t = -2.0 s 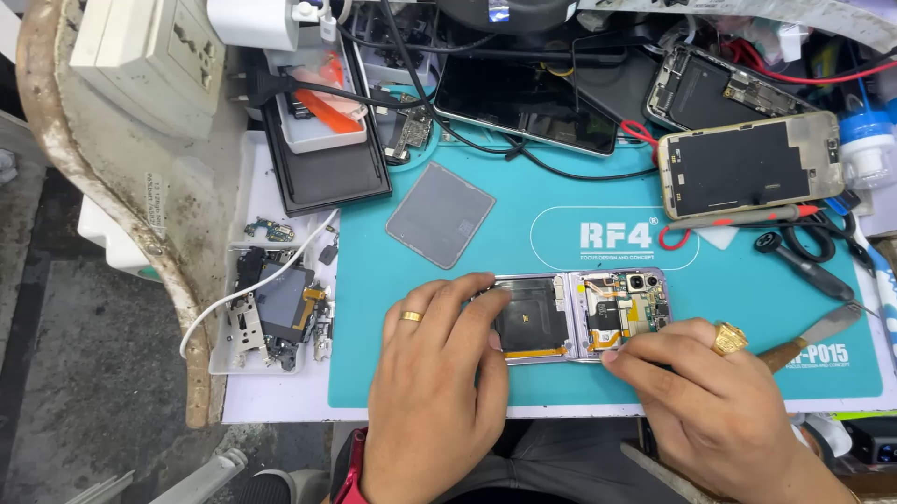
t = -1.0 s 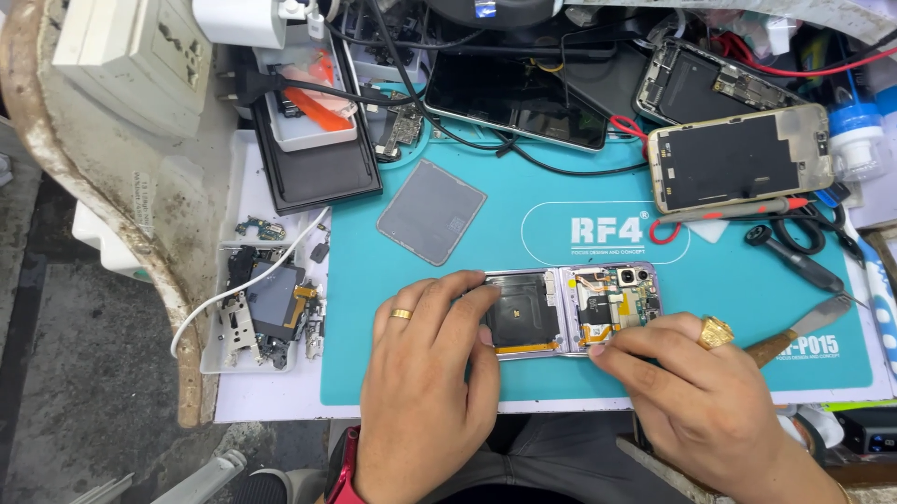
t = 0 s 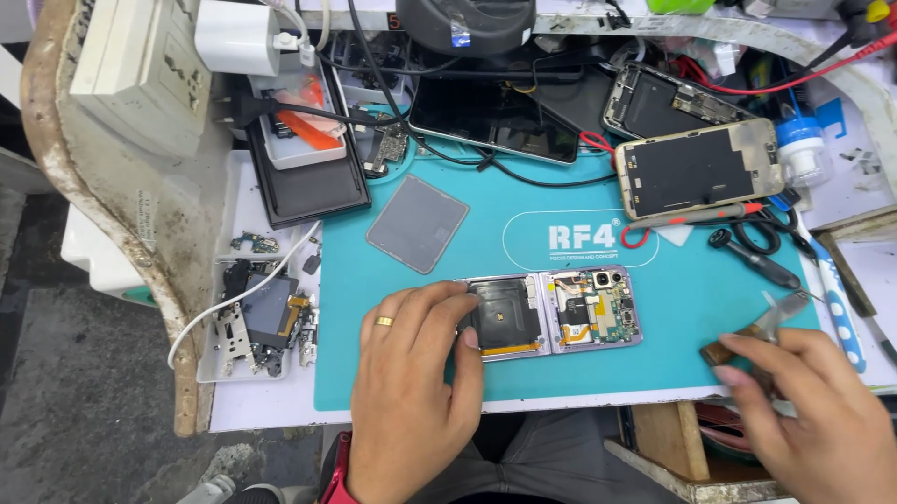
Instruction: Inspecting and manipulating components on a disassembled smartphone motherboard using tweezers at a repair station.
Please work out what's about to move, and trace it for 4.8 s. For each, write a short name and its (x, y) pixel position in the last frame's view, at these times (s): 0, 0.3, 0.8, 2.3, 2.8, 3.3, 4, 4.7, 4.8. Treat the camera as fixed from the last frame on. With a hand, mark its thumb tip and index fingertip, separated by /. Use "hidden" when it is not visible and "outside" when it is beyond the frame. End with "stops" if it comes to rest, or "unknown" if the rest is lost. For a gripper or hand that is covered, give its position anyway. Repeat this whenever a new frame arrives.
metal tweezers: (767, 321) (775, 324) (720, 297) (629, 326) (628, 323) (625, 320) (659, 314) (636, 321) (637, 322)
wooden-handled metal spatula: (750, 330) (741, 310) hidden (754, 308) stops
left hand: (465, 336)/(476, 307) (463, 338)/(472, 309) (451, 335)/(464, 314) (518, 356)/(515, 308) (513, 357)/(530, 325) stops
right hand: (723, 374)/(730, 337) (732, 317)/(750, 285) (695, 310)/(652, 269) (578, 329)/(583, 324) (579, 327)/(581, 325) (580, 324)/(579, 325) (618, 313)/(603, 306) (597, 322)/(585, 319) (596, 324)/(587, 321)

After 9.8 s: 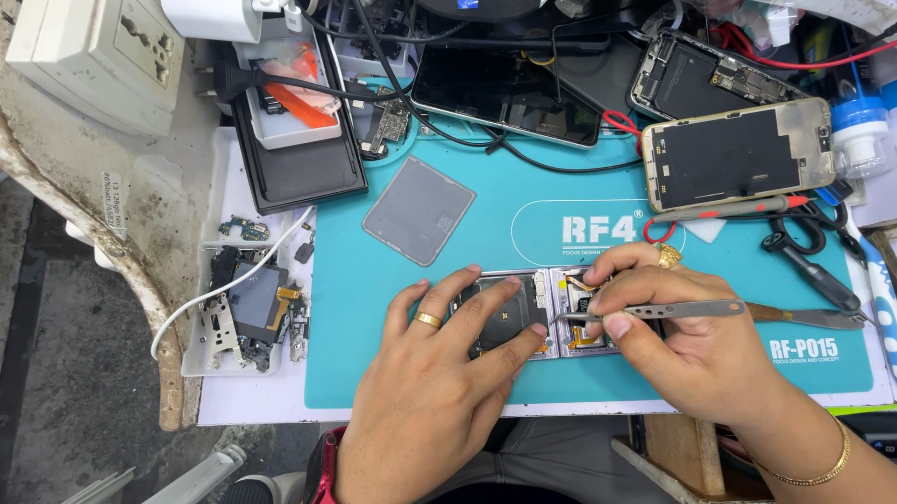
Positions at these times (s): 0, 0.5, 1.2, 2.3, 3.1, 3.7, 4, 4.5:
metal tweezers: (653, 312) (653, 315) (651, 314) (746, 276) (652, 316) (654, 320) (654, 318) (691, 367)
left hand: (518, 362)/(541, 333) (516, 361)/(542, 333) (518, 360)/(542, 332) (593, 445)/(590, 364) (536, 366)/(546, 348) (533, 362)/(543, 347) (536, 365)/(543, 347) (568, 406)/(551, 341)
right hand: (610, 312)/(599, 321) (610, 318)/(601, 329) (611, 318)/(599, 327) (710, 279)/(705, 274) (613, 318)/(600, 324) (612, 325)/(600, 334) (611, 321)/(602, 330) (650, 383)/(631, 376)

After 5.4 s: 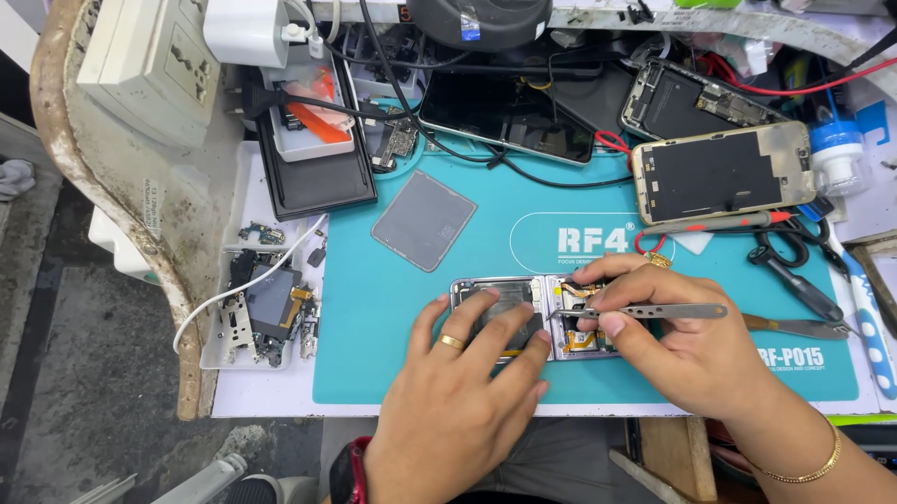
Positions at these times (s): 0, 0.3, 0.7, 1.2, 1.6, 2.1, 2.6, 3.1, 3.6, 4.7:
left hand: (544, 382)/(542, 342) (539, 374)/(538, 342) (538, 374)/(536, 345) (538, 376)/(537, 347) (538, 376)/(537, 347) (538, 375)/(537, 346) (538, 374)/(537, 345) (538, 376)/(537, 347) (537, 376)/(537, 347) (535, 374)/(533, 324)

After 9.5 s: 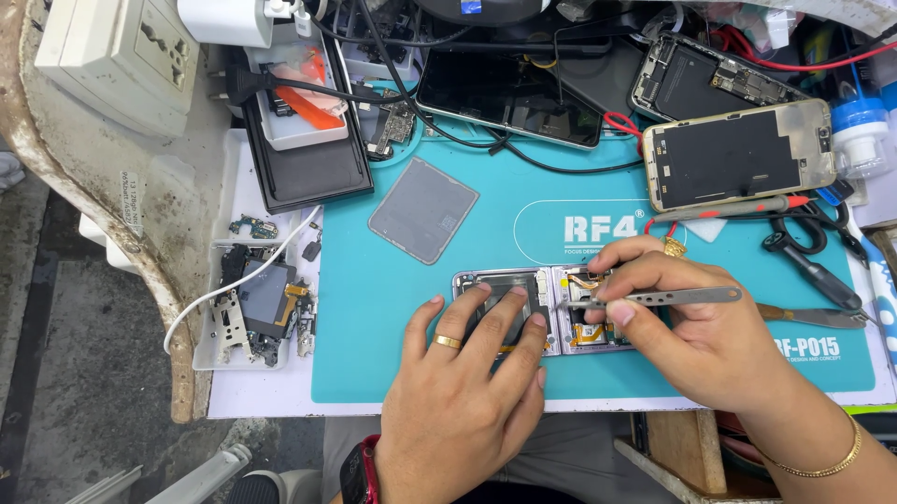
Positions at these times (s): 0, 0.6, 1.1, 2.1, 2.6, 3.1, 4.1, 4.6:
metal tweezers: (652, 298) (653, 297) (653, 299) (652, 300) (651, 300) (652, 306) (667, 319) (657, 339)
left hand: (541, 368)/(538, 321) (541, 368)/(538, 321) (541, 366)/(538, 320) (542, 368)/(540, 321) (541, 366)/(538, 320) (542, 368)/(540, 321) (542, 368)/(539, 330) (527, 370)/(521, 374)
right hand: (614, 303)/(603, 304) (614, 301)/(603, 299) (615, 303)/(606, 303) (616, 304)/(606, 307) (614, 304)/(606, 308) (617, 309)/(604, 313) (631, 328)/(619, 328) (627, 353)/(609, 346)

